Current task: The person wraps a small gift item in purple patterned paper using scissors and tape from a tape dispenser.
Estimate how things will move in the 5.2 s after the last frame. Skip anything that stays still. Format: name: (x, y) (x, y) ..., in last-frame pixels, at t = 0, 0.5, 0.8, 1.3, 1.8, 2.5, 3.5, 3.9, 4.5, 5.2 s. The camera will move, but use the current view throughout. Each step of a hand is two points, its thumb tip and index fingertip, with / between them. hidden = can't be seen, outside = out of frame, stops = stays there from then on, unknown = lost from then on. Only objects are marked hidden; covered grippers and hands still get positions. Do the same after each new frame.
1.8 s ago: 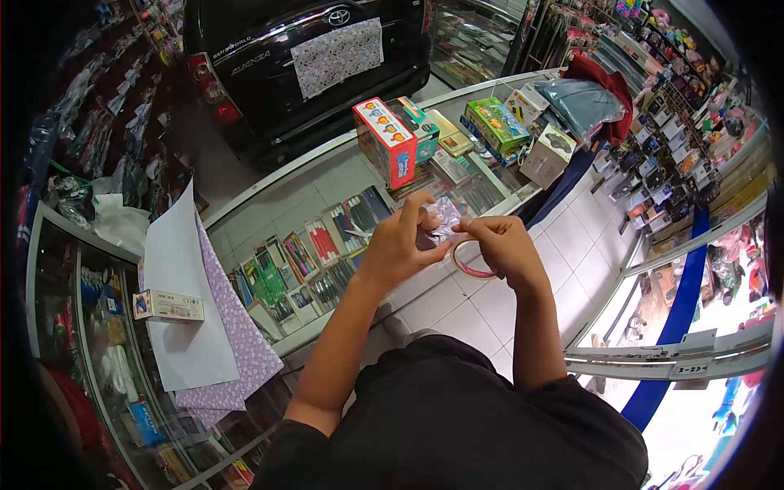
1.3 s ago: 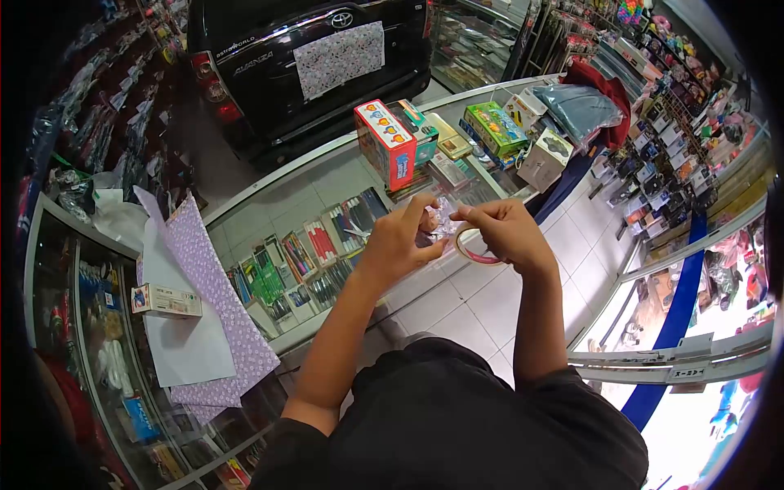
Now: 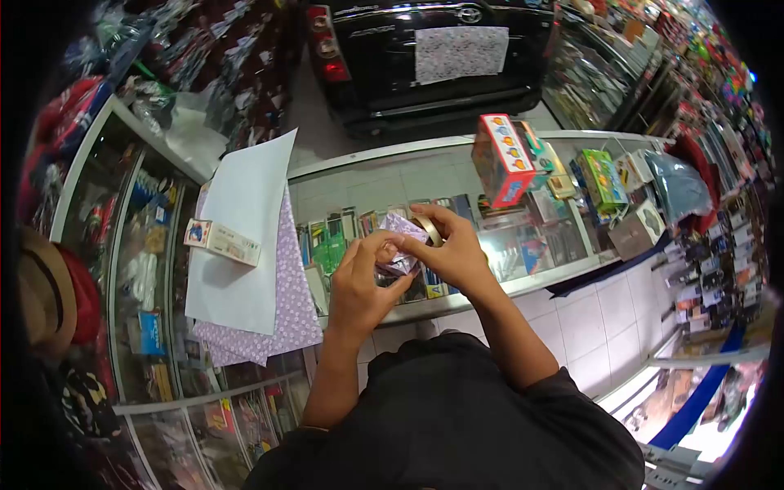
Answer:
small gift box wrapped in purple floral paper: (402, 243) (387, 236) (394, 239) (393, 235) (393, 230) (398, 237) (398, 236) (399, 238) stops
roll of clear tape with red core: (426, 229) (412, 221) (417, 225) (437, 220) hidden hidden (442, 258) (437, 258) hidden hidden
left hand: (411, 272)/(394, 235) (391, 265)/(381, 242) (408, 272)/(401, 253) (396, 252)/(394, 242) (385, 238)/(383, 220) (392, 240)/(385, 242) (392, 237)/(384, 242) (394, 234)/(383, 240) (388, 231)/(382, 239) (394, 240)/(385, 249)
right hand: (398, 239)/(412, 209) (385, 236)/(396, 210) (395, 240)/(397, 211) (429, 210)/(423, 218) (412, 252)/(409, 262) (405, 242)/(423, 265) (414, 236)/(411, 255) (407, 237)/(421, 261) (402, 244)/(421, 258) (404, 246)/(420, 262)

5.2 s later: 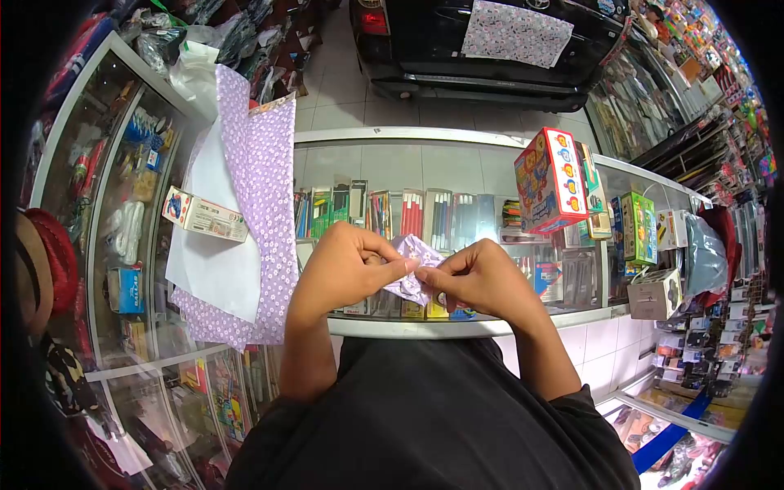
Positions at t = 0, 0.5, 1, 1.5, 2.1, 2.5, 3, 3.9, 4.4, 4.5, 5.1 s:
left hand: (411, 264)/(396, 268) (406, 273)/(395, 270) (409, 266)/(392, 267) (408, 264)/(391, 211) (408, 268)/(395, 207) (408, 266)/(396, 207) (405, 263)/(395, 206) (417, 271)/(398, 195) (421, 276)/(410, 205) (421, 276)/(413, 207) (423, 289)/(404, 215)
right hand: (421, 273)/(434, 291) (421, 277)/(432, 290) (420, 274)/(435, 293) (415, 272)/(428, 290) (430, 294)/(432, 290) (440, 294)/(450, 282) (434, 289)/(446, 296) (426, 288)/(443, 287) (426, 287)/(445, 288) (426, 288)/(445, 289) (456, 287)/(461, 275)

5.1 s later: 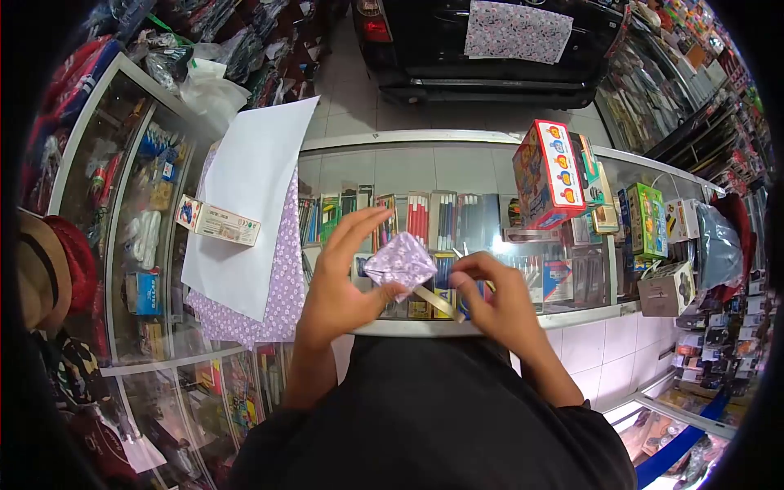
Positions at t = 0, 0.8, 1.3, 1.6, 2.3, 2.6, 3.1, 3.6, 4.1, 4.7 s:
small gift box wrapped in purple floral paper: (399, 265) (393, 240) (393, 240) (393, 240) (393, 240) (393, 240) (393, 240) (419, 214) (429, 213) (418, 218)
roll of clear tape with red core: (439, 303) (405, 297) (402, 286) (396, 289) (395, 292) (390, 285) (398, 284) (408, 251) (412, 252) (405, 267)
scissors with lime-green handles: hidden (471, 273) (468, 274) (473, 271) (427, 225) (396, 227) (404, 226) (432, 212) (435, 209) (422, 217)
left hand: (412, 285)/(389, 213) (363, 285)/(332, 238) (421, 299)/(410, 301) (408, 300)/(406, 306) (402, 293)/(405, 298) (392, 282)/(389, 279) (410, 293)/(377, 270) (410, 252)/(406, 237) (416, 257)/(420, 239) (405, 278)/(410, 273)
right hand: (447, 284)/(454, 272) (471, 296)/(489, 289) (483, 293)/(490, 285) (485, 292)/(492, 286) (413, 254)/(446, 198) (399, 256)/(412, 209) (405, 260)/(416, 211) (430, 240)/(452, 191) (430, 229)/(456, 193) (421, 238)/(442, 199)

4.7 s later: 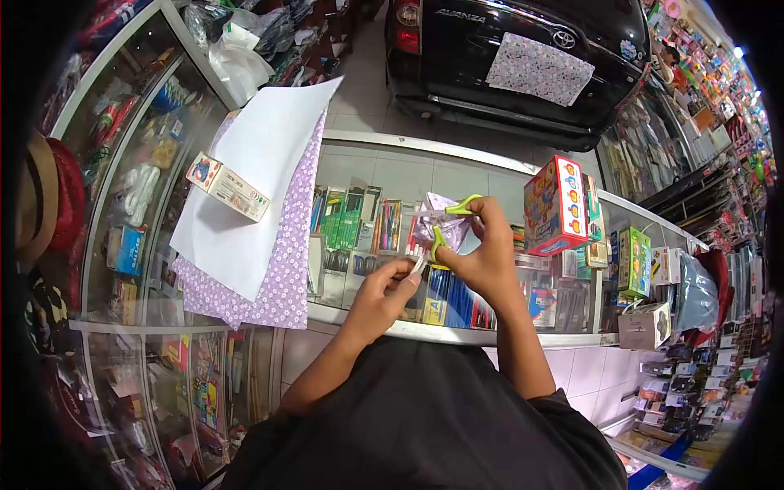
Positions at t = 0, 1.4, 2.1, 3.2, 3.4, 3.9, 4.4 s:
roll of clear tape with red core: (416, 268) (420, 283) (423, 286) (425, 295) (417, 291) (415, 299) (429, 313)
scissors with lime-green handles: (445, 223) (469, 281) (462, 275) (468, 274) (464, 298) (466, 281) (460, 276)
left hand: (416, 278)/(418, 276) (423, 283)/(428, 273) (424, 284)/(430, 276) (433, 295)/(434, 285) (419, 290)/(420, 276) (421, 302)/(424, 274) (432, 321)/(439, 293)
right hand: (440, 243)/(467, 209) (465, 295)/(495, 309) (458, 292)/(495, 298) (462, 296)/(487, 294) (473, 321)/(489, 307) (477, 295)/(492, 288) (471, 296)/(476, 290)

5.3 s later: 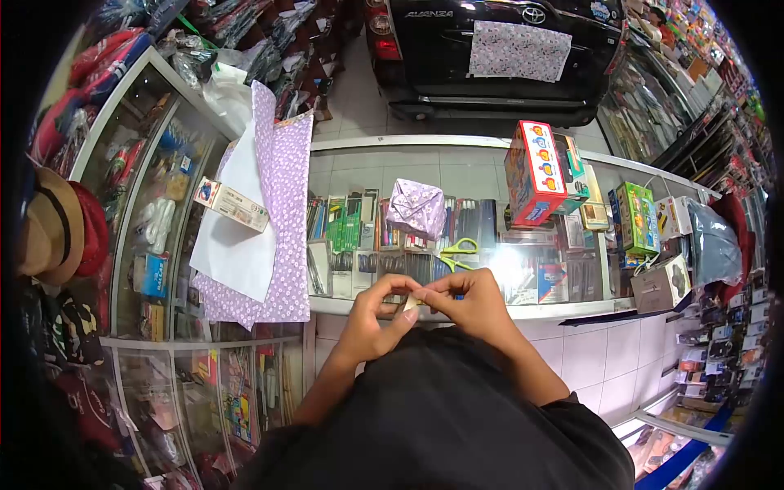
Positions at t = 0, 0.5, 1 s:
roll of clear tape with red core: (410, 304) (404, 365) (456, 391)
left hand: (413, 311)/(417, 288) (413, 382)/(413, 339) (452, 411)/(455, 406)
right hand: (418, 294)/(423, 295) (425, 339)/(429, 341) (474, 368)/(474, 365)

